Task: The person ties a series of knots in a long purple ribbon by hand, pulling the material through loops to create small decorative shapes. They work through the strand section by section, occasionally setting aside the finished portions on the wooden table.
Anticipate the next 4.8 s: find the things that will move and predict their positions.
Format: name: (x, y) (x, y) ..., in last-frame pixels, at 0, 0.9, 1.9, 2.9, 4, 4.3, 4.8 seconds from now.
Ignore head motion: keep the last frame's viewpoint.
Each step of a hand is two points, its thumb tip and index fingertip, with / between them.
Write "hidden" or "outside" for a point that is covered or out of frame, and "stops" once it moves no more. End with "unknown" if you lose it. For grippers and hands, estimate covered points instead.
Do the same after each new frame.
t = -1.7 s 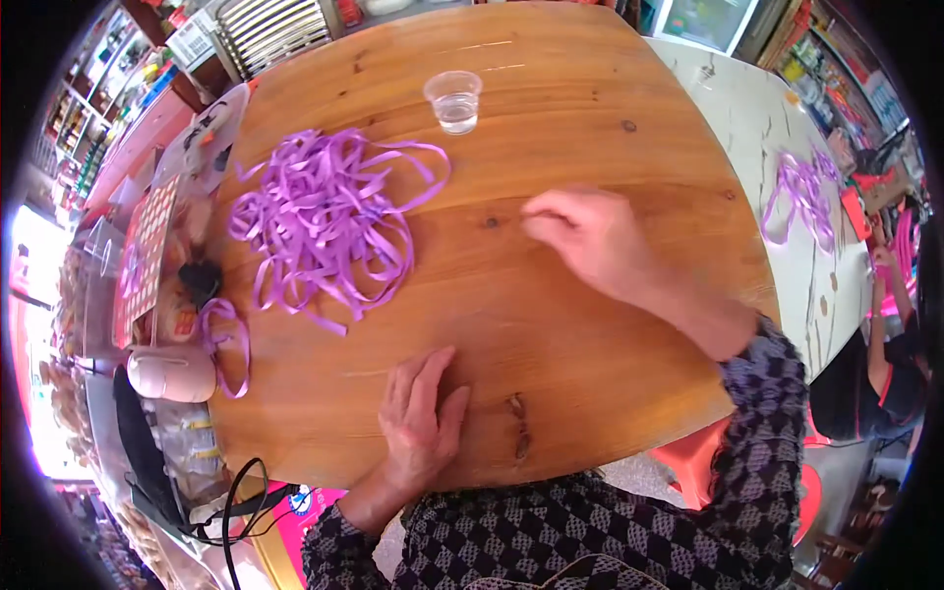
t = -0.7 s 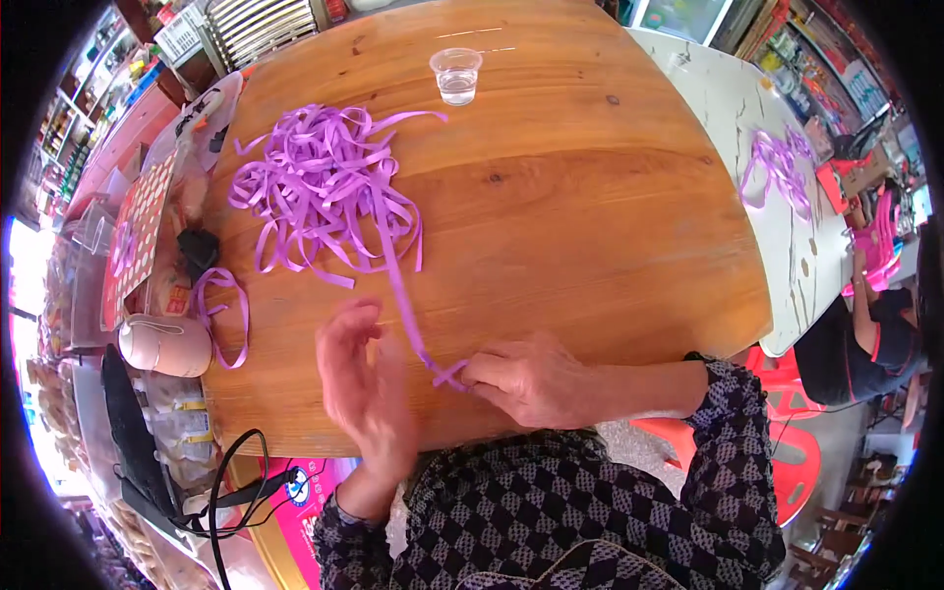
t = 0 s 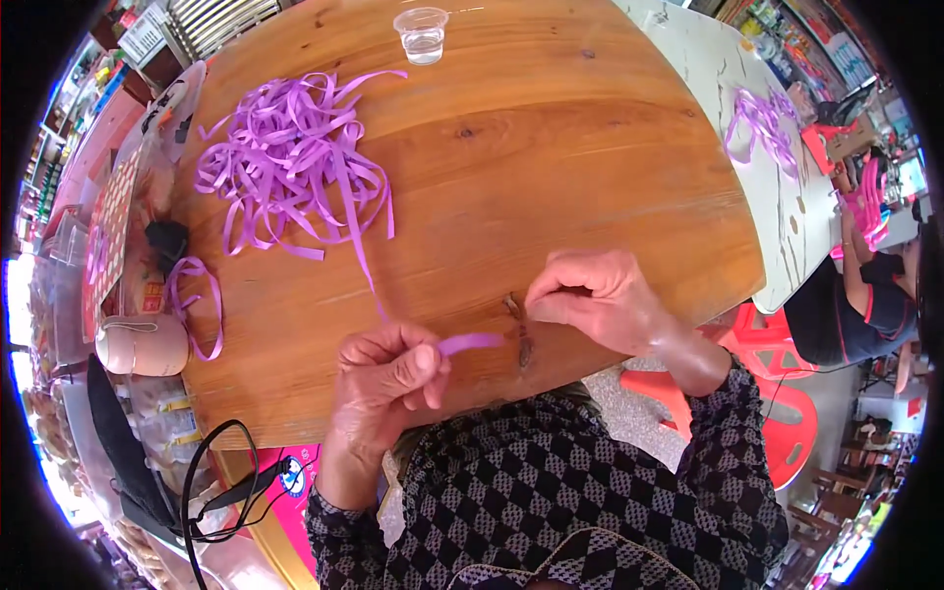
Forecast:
long purple ribbon strand: (381, 307) (380, 293) (383, 316) (401, 305) (368, 316) (339, 320) (342, 319)
left hand: (442, 349)/(444, 351) (433, 358)/(434, 312) (444, 347)/(435, 332) (455, 341)/(465, 346) (468, 361)/(465, 331) (466, 349)/(464, 336) (471, 343)/(469, 331)
right hand: (533, 318)/(529, 303) (495, 357)/(471, 341) (460, 349)/(456, 321) (480, 351)/(485, 338) (488, 338)/(492, 334) (494, 333)/(497, 328) (492, 359)/(487, 307)

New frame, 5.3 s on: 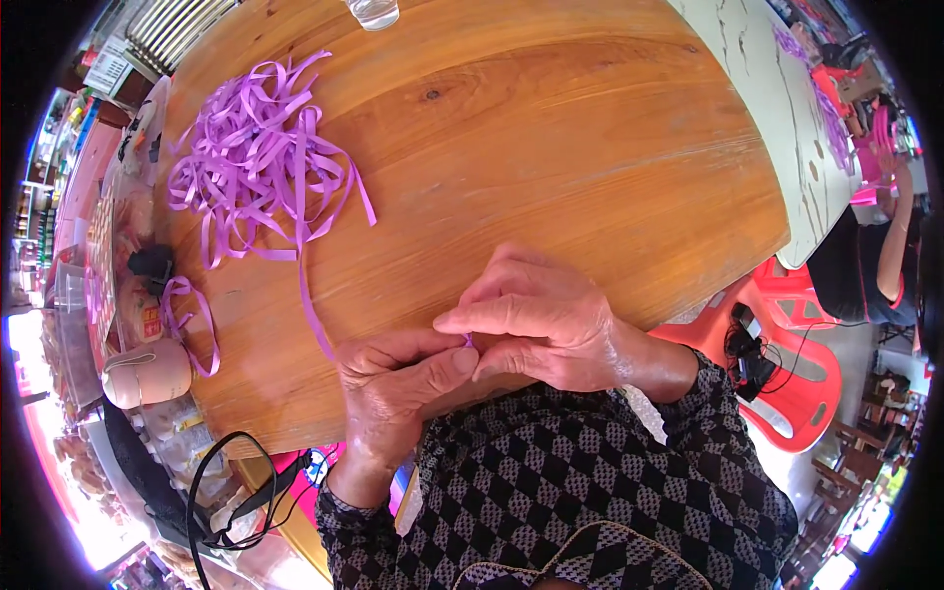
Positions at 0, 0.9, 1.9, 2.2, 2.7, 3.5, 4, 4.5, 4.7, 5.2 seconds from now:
long purple ribbon strand: (317, 330) (320, 329) (328, 330) (330, 332) (331, 338) (336, 328) (337, 338) stops
left hand: (466, 352)/(466, 336) (450, 350)/(456, 352) (472, 356)/(475, 342) (470, 355)/(471, 344) (469, 349)/(469, 343) (479, 339)/(480, 328) (485, 342)/(483, 336) (487, 345)/(482, 346) (486, 349)/(481, 348) (479, 330)/(487, 333)
right hand: (479, 370)/(450, 327) (482, 359)/(486, 336) (510, 349)/(510, 326) (513, 350)/(508, 329) (515, 335)/(513, 334) (506, 328)/(511, 318) (509, 337)/(512, 324) (504, 349)/(504, 331) (510, 350)/(512, 339) (515, 332)/(515, 329)

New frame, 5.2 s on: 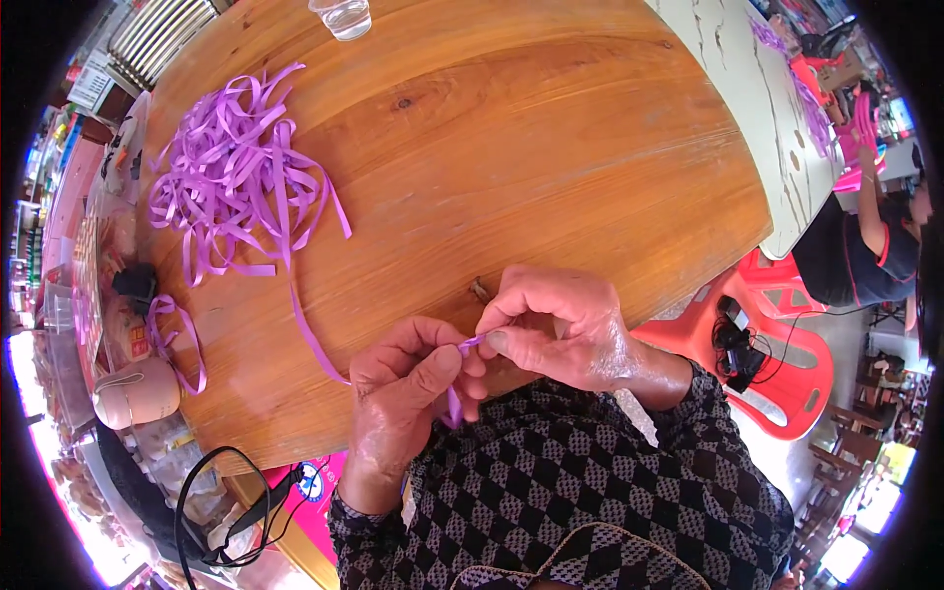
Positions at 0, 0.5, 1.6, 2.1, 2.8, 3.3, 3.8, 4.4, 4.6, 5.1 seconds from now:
long purple ribbon strand: (319, 354) (324, 321) (383, 278) (386, 277) (372, 276) (372, 283) (371, 276) (378, 303) (365, 357) (334, 318)
left hand: (456, 339)/(465, 341) (433, 348)/(452, 325) (469, 368)/(460, 303) (460, 346)/(451, 322) (450, 347)/(444, 343) (448, 341)/(457, 337) (443, 332)/(457, 319) (290, 345)/(296, 335) (364, 341)/(348, 311) (453, 355)/(448, 340)
right hand: (492, 339)/(492, 335) (507, 329)/(500, 327) (500, 340)/(490, 337) (476, 332)/(465, 323) (466, 349)/(469, 330) (479, 350)/(479, 329) (473, 333)/(488, 320) (484, 361)/(495, 353) (483, 346)/(492, 345) (483, 338)/(486, 333)

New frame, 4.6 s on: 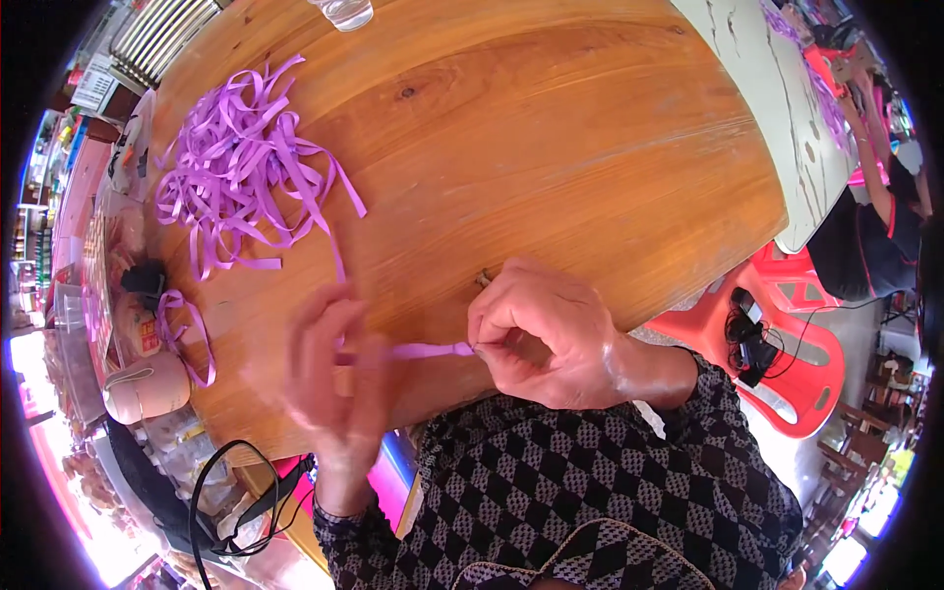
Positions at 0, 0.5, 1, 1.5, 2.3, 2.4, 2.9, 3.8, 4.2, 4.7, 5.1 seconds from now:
long purple ribbon strand: (369, 351) (339, 312) (333, 308) (340, 316) (343, 326) (342, 325) (341, 326) (342, 325) (355, 307) (359, 308) (361, 316)
left hand: (369, 335)/(352, 305) (458, 348)/(454, 334) (471, 339)/(470, 322) (448, 344)/(450, 337) (457, 342)/(449, 323) (464, 341)/(458, 327) (465, 345)/(467, 336) (467, 339)/(465, 336) (475, 344)/(475, 346) (471, 343)/(478, 343) (465, 352)/(463, 343)
right hand: (489, 339)/(497, 339) (489, 332)/(491, 327) (483, 340)/(486, 310) (507, 324)/(508, 300) (497, 328)/(495, 327) (495, 329)/(495, 328) (497, 332)/(494, 325) (498, 338)/(499, 323) (506, 335)/(505, 331) (508, 344)/(509, 339) (520, 335)/(511, 311)

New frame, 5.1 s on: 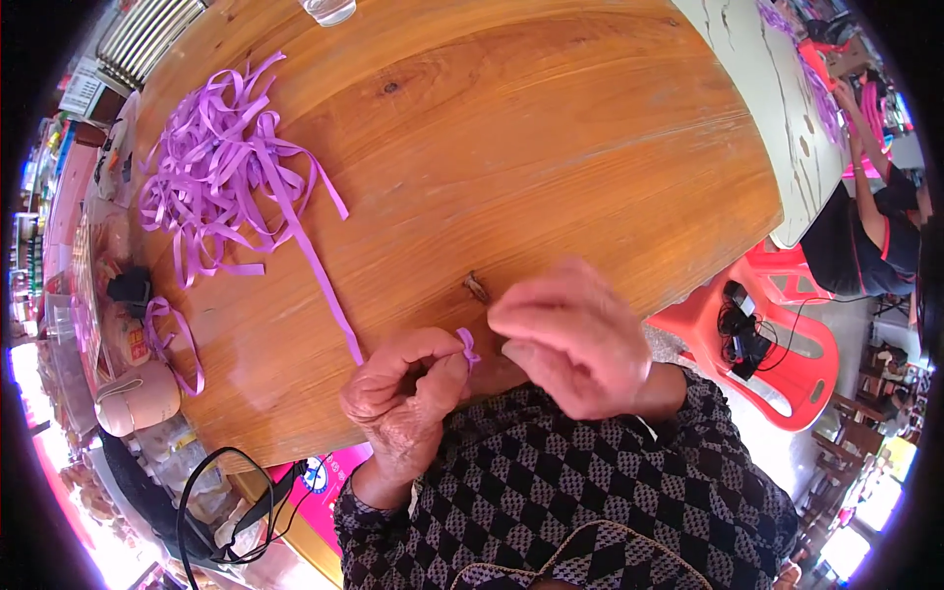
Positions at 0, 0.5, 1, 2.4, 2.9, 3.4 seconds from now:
long purple ribbon strand: (344, 324) (338, 329) (320, 343) (331, 333) (345, 322) (343, 320)
right hand: (510, 340)/(500, 318) (480, 356)/(489, 335) (477, 369)/(476, 345) (484, 368)/(486, 341) (484, 377)/(491, 347) (480, 382)/(481, 330)

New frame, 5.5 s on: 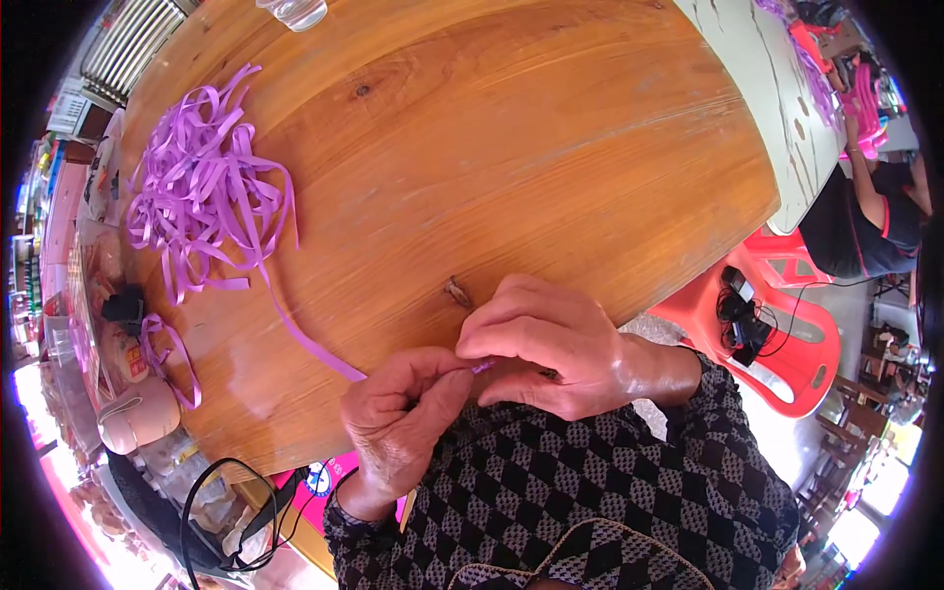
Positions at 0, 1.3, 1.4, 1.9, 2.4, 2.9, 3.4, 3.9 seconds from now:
long purple ribbon strand: (316, 351) (271, 348) (295, 351) (314, 260) (223, 387) (234, 387) (223, 372) (225, 359)
left hand: (458, 375)/(458, 363) (227, 496)/(235, 477) (143, 413)/(163, 416) (198, 307)/(147, 304) (391, 351)/(414, 338) (463, 372)/(459, 354) (427, 368)/(416, 354) (411, 367)/(422, 358)
right hand: (481, 390)/(475, 351) (365, 407)/(351, 391) (397, 293)/(391, 282) (497, 169)/(499, 169) (497, 286)/(493, 272) (475, 349)/(458, 345) (435, 351)/(432, 349) (446, 370)/(442, 351)

